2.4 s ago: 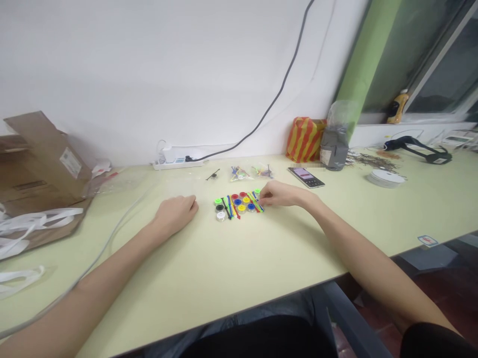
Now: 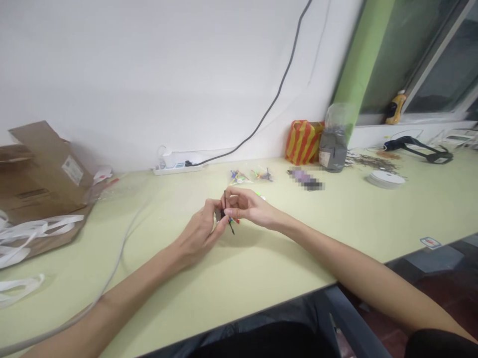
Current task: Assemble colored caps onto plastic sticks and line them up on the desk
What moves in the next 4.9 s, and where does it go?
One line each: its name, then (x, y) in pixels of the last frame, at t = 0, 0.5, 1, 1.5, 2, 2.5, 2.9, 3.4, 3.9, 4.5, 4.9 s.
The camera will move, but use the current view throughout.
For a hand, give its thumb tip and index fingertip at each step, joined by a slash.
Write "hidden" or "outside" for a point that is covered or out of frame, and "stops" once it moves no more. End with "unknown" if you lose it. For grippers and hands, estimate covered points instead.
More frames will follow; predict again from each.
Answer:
black plastic stick: (228, 214) (235, 211) (253, 187) (255, 191) (255, 195) (252, 194) (251, 193) (251, 193) (251, 187) (252, 194) (253, 200)
black cap: (223, 213) (217, 214) (205, 210) (204, 214) stops
left hand: (225, 217)/(223, 213) (223, 216)/(221, 213) (212, 208)/(207, 216) (211, 213)/(200, 221) stops
right hand: (223, 214)/(230, 209) (228, 209)/(232, 205) (248, 187)/(254, 189) (254, 192)/(258, 194) (259, 192)/(259, 193) (258, 195)/(258, 194) (259, 194)/(257, 195) (256, 195)/(254, 193) (255, 189)/(254, 190) (253, 193)/(251, 195) (254, 197)/(254, 201)

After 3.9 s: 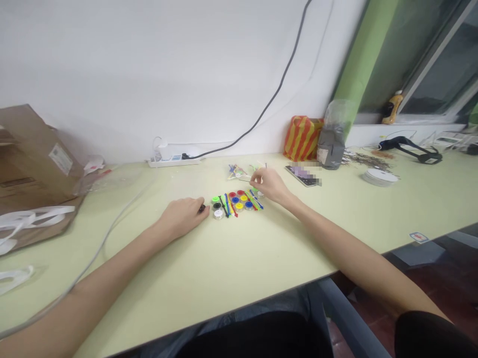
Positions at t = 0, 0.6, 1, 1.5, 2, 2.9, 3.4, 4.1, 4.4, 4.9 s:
black plastic stick: (249, 182) (251, 188) (251, 194) (253, 196) (252, 201) stops
black cap: (202, 209) (201, 208) (202, 208) (201, 208) (203, 200) (259, 184) (266, 198) stops
left hand: (209, 207)/(198, 215) (209, 206)/(198, 215) (209, 207)/(198, 215) (209, 207)/(198, 215) (210, 201)/(203, 204) (213, 200)/(211, 194) (200, 202)/(195, 208) stops
right hand: (253, 183)/(252, 185) (251, 188)/(250, 190) (252, 191)/(252, 196) (252, 193)/(254, 197) (243, 184)/(247, 193) (260, 187)/(260, 188) (272, 201)/(271, 198) (273, 197)/(266, 194) stops

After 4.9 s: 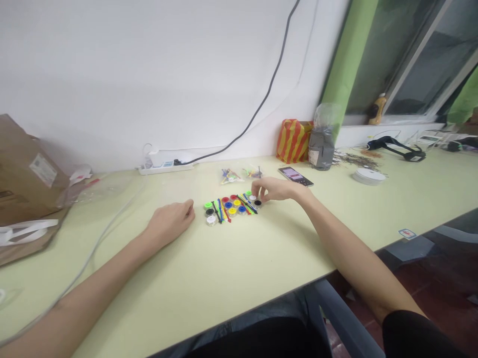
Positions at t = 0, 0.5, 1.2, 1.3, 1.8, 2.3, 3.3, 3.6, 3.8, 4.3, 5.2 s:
clear plastic bag: (230, 176) (230, 176) (230, 176) (230, 176) (227, 177) (217, 183) (216, 185) (215, 184) (218, 180) (228, 166) (188, 155)
bunch of colored sticks with caps: (229, 176) (229, 176) (229, 176) (229, 176) (226, 177) (220, 186) (217, 187) (216, 187) (218, 185) stops
left hand: (192, 210)/(188, 217) (192, 210)/(188, 217) (192, 206)/(192, 209) (192, 207)/(194, 203) (193, 211)/(190, 200) (193, 211)/(190, 200) (188, 209)/(187, 200) (188, 209)/(186, 200) (188, 209)/(187, 201) (188, 210)/(186, 200) (201, 201)/(209, 199)
right hand: (267, 201)/(257, 198) (265, 203)/(256, 197) (257, 186)/(247, 182) (254, 184)/(245, 180) (235, 183)/(227, 178) (242, 180)/(231, 181) (233, 188)/(235, 173) (233, 186)/(234, 174) (234, 176)/(234, 166) (239, 152)/(241, 142) (203, 142)/(216, 117)

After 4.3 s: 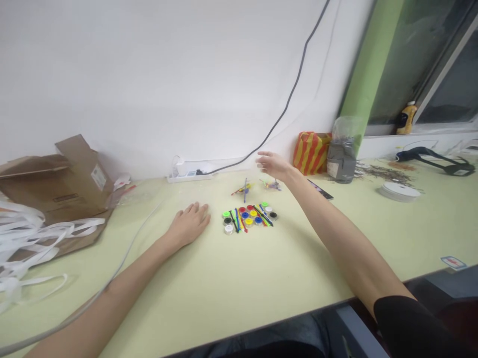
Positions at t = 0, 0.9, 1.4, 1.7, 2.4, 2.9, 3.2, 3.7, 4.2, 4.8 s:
clear plastic bag: (247, 176) (214, 167) (177, 180) (188, 187) (175, 197) (180, 194) (173, 202) stops
blue plastic stick: (245, 190) (246, 200) (246, 200) (246, 200) (246, 200) (244, 189) (239, 187) (232, 216) (238, 210) (240, 204)
blue cap: (246, 191) (245, 199) (245, 199) (245, 199) (245, 199) (245, 190) (239, 189) (228, 215) (209, 208) (195, 203)
left hand: (208, 216)/(207, 207) (222, 208)/(229, 207) (198, 193)/(204, 198) (202, 196)/(202, 209) (193, 207)/(193, 197) (199, 207)/(201, 196) (217, 208)/(218, 193) (231, 220)/(233, 213) (221, 218)/(222, 221) (199, 203)/(196, 203)
right hand: (257, 163)/(259, 154) (227, 155)/(238, 132) (211, 194)/(212, 177) (224, 194)/(223, 184) (251, 198)/(243, 197) (240, 191)/(237, 192) (239, 188)/(238, 188) (233, 214)/(233, 217) (235, 209)/(244, 214) (238, 203)/(243, 208)

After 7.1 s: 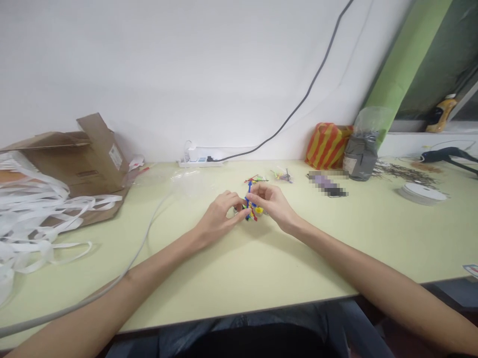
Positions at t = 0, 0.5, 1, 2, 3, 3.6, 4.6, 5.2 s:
blue plastic stick: (249, 196) (245, 201) (247, 200) (217, 215) (220, 217) stops
left hand: (250, 210)/(245, 215) (244, 202)/(244, 208) (243, 208)/(241, 212) (217, 212)/(211, 215) (220, 212)/(214, 216) (220, 213)/(215, 216) (224, 204)/(215, 214) (220, 206)/(217, 214)
right hand: (246, 193)/(252, 199) (245, 194)/(248, 201) (244, 204)/(246, 191) (251, 199)/(246, 185) (250, 202)/(246, 186) (251, 205)/(246, 188) (253, 201)/(246, 185) (263, 185)/(261, 186)

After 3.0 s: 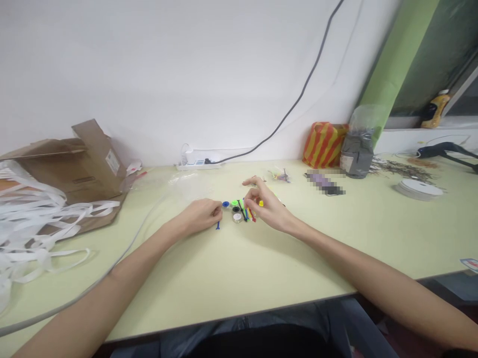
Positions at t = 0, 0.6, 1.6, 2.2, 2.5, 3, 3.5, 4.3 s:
yellow plastic stick: hidden hidden hidden (261, 186) (261, 183) (241, 200) (241, 209) (249, 183)
yellow cap: hidden hidden hidden hidden hidden (239, 205) (239, 204) (231, 198)
left hand: (219, 214)/(213, 218) (219, 215)/(214, 219) (222, 206)/(214, 216) (219, 208)/(216, 216) (219, 204)/(216, 212) (240, 212)/(238, 208) (238, 210)/(238, 211) (228, 203)/(229, 202)
right hand: (248, 204)/(243, 188) (249, 206)/(243, 189) (250, 202)/(244, 186) (261, 186)/(259, 187) (262, 179)/(262, 182) (237, 200)/(242, 205) (237, 200)/(246, 205) (247, 191)/(253, 193)

